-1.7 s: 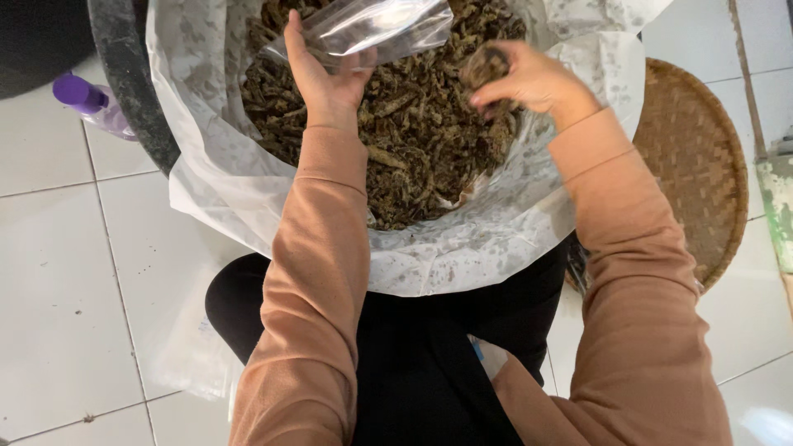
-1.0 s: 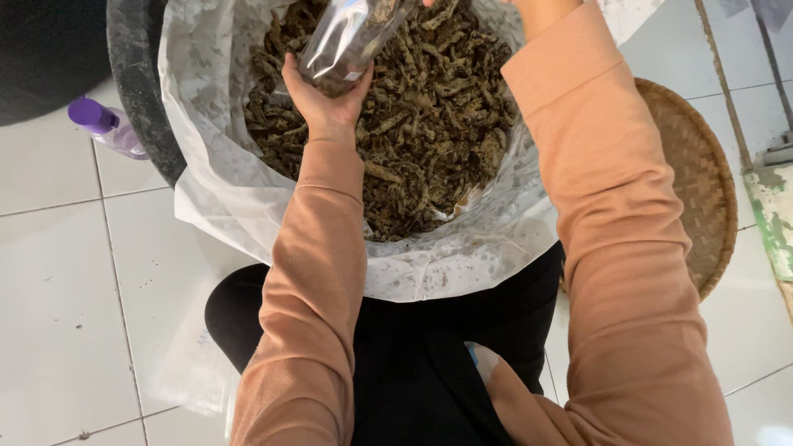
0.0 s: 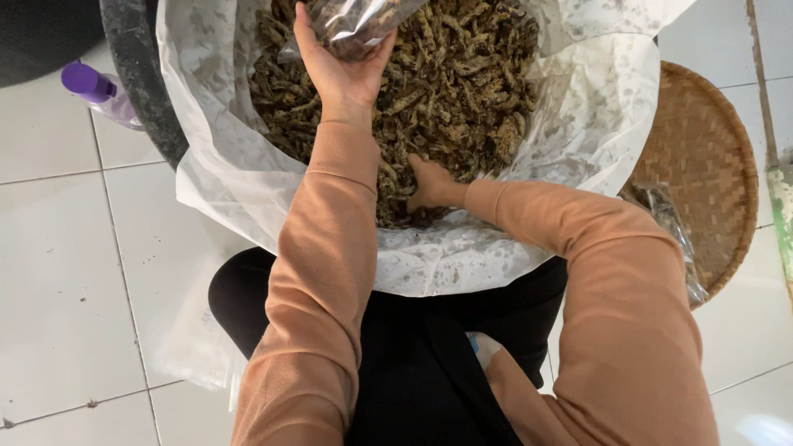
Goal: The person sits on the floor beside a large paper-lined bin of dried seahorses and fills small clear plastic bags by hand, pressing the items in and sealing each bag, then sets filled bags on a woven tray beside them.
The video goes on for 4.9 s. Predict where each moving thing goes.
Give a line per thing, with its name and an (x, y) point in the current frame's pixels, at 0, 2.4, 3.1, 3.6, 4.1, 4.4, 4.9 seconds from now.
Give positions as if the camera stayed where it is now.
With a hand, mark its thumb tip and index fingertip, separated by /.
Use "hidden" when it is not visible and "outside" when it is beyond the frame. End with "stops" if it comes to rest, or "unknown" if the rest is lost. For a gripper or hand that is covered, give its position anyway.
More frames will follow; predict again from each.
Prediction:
clear plastic bag: (357, 22) (338, 12) outside (356, 14) (357, 12) (359, 8) (364, 9)
left hand: (300, 23)/(329, 2) (286, 23)/outside (272, 16)/outside outside (286, 2)/outside (286, 2)/outside (283, 6)/outside

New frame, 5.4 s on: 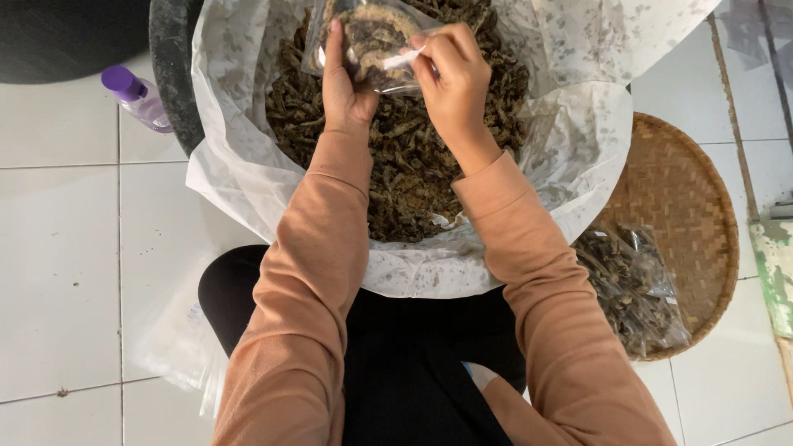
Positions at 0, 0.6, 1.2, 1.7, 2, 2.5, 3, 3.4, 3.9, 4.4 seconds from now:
clear plastic bag: (374, 45) (336, 42) (345, 48) (350, 51) (349, 54) (347, 54) (346, 54) (347, 55) (346, 57) (352, 51)
left hand: (328, 26)/(351, 16) (273, 25)/(294, 9) (287, 26)/(308, 21) stops
right hand: (412, 43)/(413, 41) (367, 188)/(357, 157) (395, 176)/(395, 169) (383, 168)/(389, 156) (380, 151)/(383, 145) (392, 211)/(378, 200) (395, 163)/(386, 146) (388, 160)/(390, 143) (391, 135)/(388, 116) (410, 85)/(425, 34)

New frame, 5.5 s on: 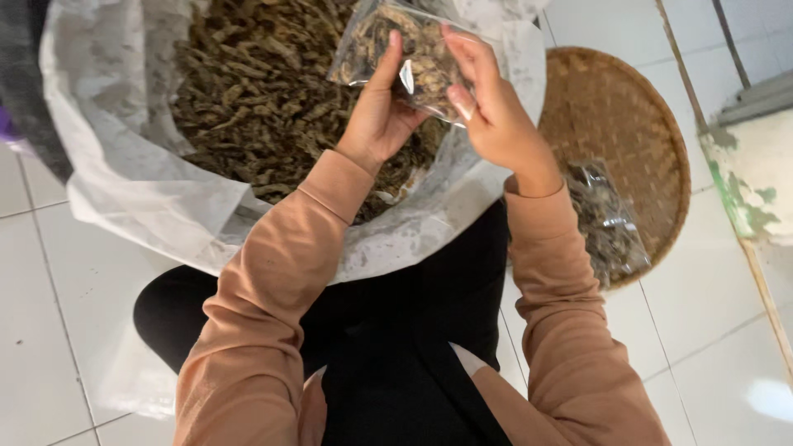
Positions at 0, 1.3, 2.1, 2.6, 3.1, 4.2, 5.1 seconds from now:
clear plastic bag: (409, 59) (530, 230) hidden hidden hidden hidden hidden
clear plastic bag: hidden hidden hidden hidden hidden outside (228, 57)
left hand: (391, 46)/(425, 46) (81, 319)/(46, 323) (207, 280)/(208, 264) (174, 299)/(177, 274) unknown
right hand: (447, 95)/(447, 45) (515, 250)/(540, 242) (393, 73)/(394, 55) (351, 95)/(350, 88) (323, 60)/(321, 54) (330, 29)/outside (286, 98)/(279, 69)

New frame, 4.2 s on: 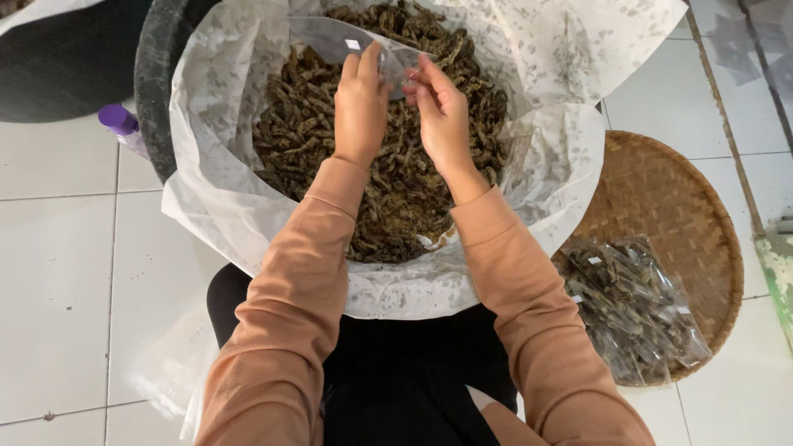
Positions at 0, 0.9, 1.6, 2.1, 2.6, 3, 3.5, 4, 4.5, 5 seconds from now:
clear plastic bag: (357, 55) (318, 97) (347, 89) (347, 92) (347, 90) (336, 87) (343, 73) (350, 86) (341, 73) (361, 70)
tangled bunch of dried seahorses: hidden hidden (409, 131) (454, 70) (449, 83) (429, 75) (440, 54) (423, 69) (421, 49) (407, 55)
left hand: (382, 82)/(374, 39) (268, 43)/(236, 32) (269, 58)/(297, 59) (278, 71)/(311, 78) (268, 66)/(303, 84) (260, 57)/(273, 67) (264, 54)/(293, 61) (284, 72)/(308, 89) (279, 72)/(308, 79) (287, 70)/(324, 71)
right hand: (412, 88)/(414, 51) (358, 139)/(357, 113) (409, 141)/(410, 109) (461, 89)/(460, 56) (464, 89)/(447, 65) (447, 63)/(427, 50) (446, 44)/(449, 37) (421, 77)/(420, 47) (455, 28)/(462, 22) (430, 45)/(425, 24)

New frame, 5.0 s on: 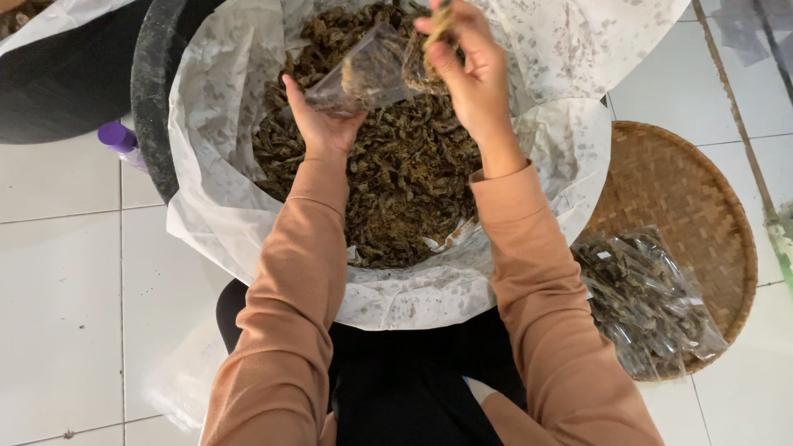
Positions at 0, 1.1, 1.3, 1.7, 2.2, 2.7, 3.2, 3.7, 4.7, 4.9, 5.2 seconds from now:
clear plastic bag: (359, 74) (346, 76) (332, 79) (346, 69) (341, 78) (299, 70) (296, 61) (303, 64) (327, 75) (341, 74) (332, 70)
tangled bunch of dried seahorses: (406, 62) (356, 84) (343, 95) (342, 88) (327, 90) (283, 81) (282, 72) (288, 74) hidden hidden hidden
handful of dried seahorses: hidden hidden hidden hidden hidden hidden hidden (360, 113) (370, 50) (416, 46) (454, 30)
left hand: (284, 79)/(321, 77) (254, 88)/(281, 71) (237, 92)/(267, 60) (270, 70)/(277, 42) (275, 69)/(294, 48) (226, 86)/(251, 64) (227, 83)/(251, 60) (240, 82)/(261, 61) (267, 96)/(290, 73) (281, 88)/(303, 65) (279, 95)/(290, 68)
right hand: (430, 51)/(423, 30) (393, 101)/(390, 89) (400, 104)/(398, 88) (383, 106)/(378, 96) (373, 118)/(354, 85) (379, 102)/(371, 72) (344, 175)/(303, 134) (367, 136)/(350, 100) (379, 51)/(378, 31) (387, 48)/(394, 29) (411, 40)/(417, 29)

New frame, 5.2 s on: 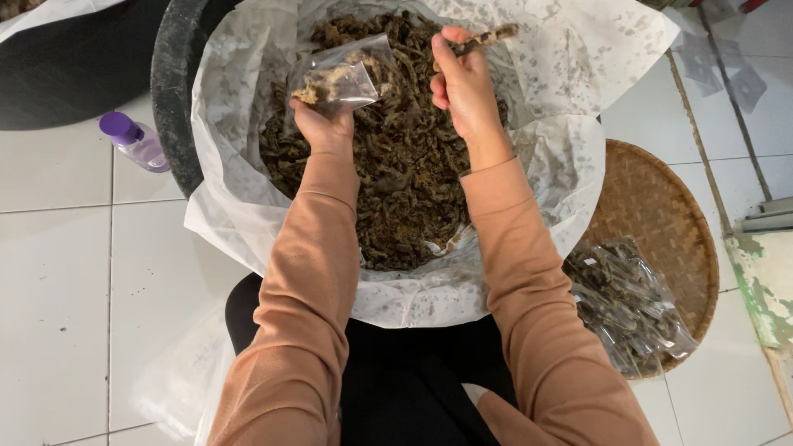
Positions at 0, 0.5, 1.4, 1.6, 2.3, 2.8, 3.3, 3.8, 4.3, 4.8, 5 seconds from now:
clear plastic bag: (344, 74) (341, 69) (374, 58) (357, 70) (320, 71) (326, 69) (364, 75) (324, 65) (325, 69) (365, 58) (372, 63)
handful of dried seahorses: (476, 43) (399, 52) hidden hidden hidden hidden hidden hidden hidden hidden hidden
pale dried seahorse: hidden hidden hidden hidden hidden hidden hidden hidden (411, 45) (391, 37) (401, 38)
left hand: (290, 95)/(303, 69) (293, 92)/(300, 68) (329, 74)/(361, 64) (304, 78)/(337, 62) (267, 73)/(284, 63) (289, 67)/(306, 57) (329, 64)/(356, 61) (281, 64)/(302, 52) (276, 73)/(295, 61) (347, 61)/(366, 52) (360, 61)/(380, 55)
right hand: (435, 50)/(439, 40) (418, 65)/(415, 42) (363, 91)/(351, 69) (394, 61)/(402, 57) (387, 171)/(391, 141) (421, 66)/(420, 64) (404, 82)/(389, 75) (395, 143)/(401, 131) (411, 70)/(422, 60) (414, 71)/(419, 61) (423, 61)/(418, 39)

